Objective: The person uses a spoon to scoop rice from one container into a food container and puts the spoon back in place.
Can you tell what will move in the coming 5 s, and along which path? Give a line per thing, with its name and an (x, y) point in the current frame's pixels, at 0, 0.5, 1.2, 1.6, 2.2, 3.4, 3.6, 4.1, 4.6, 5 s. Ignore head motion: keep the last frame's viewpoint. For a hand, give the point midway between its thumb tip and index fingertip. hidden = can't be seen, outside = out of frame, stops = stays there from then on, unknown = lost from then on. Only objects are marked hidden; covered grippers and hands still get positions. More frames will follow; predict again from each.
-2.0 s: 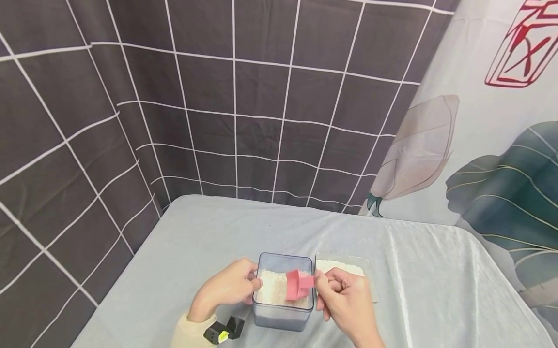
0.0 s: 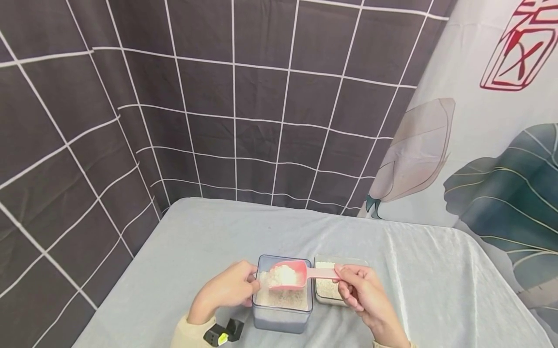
pink plastic scoop: (301, 275) (304, 273) (330, 266) (358, 264) (386, 274) (389, 276) (386, 274) (358, 264) (319, 275) (300, 287)
right hand: (343, 279) (346, 279) (375, 273) (403, 275) (433, 285) (429, 286) (427, 284) (405, 275) (364, 279) (331, 285)

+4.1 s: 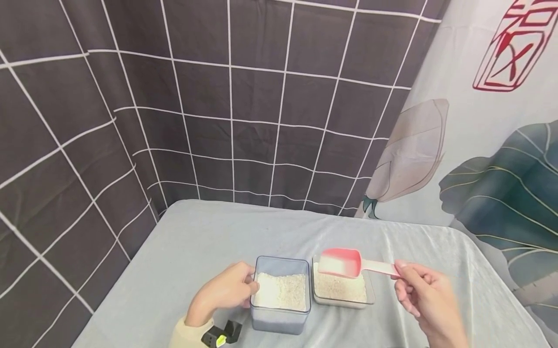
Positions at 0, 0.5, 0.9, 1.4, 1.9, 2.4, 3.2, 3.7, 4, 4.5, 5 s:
pink plastic scoop: (355, 264) (316, 275) (297, 287) (287, 289) (281, 289) (293, 276) (318, 266) (351, 263) (358, 268) (358, 273) (371, 278)
right hand: (401, 274) (361, 278) (328, 284) (309, 290) (312, 290) (335, 280) (362, 273) (394, 273) (399, 276) (396, 279) (408, 283)

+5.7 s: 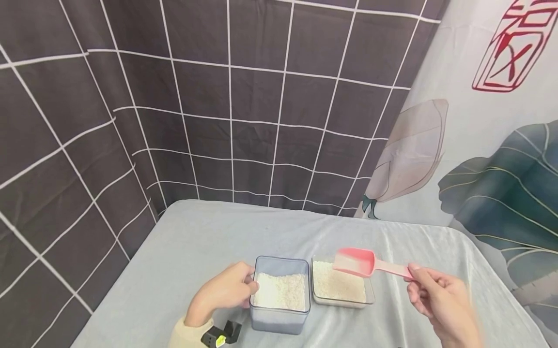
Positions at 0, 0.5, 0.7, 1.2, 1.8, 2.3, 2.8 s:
pink plastic scoop: (369, 263) (330, 268) (311, 273) (287, 283) (278, 289) (278, 290) hidden
right hand: (413, 276) (375, 275) (355, 277) (322, 284) (307, 290) (313, 286) unknown

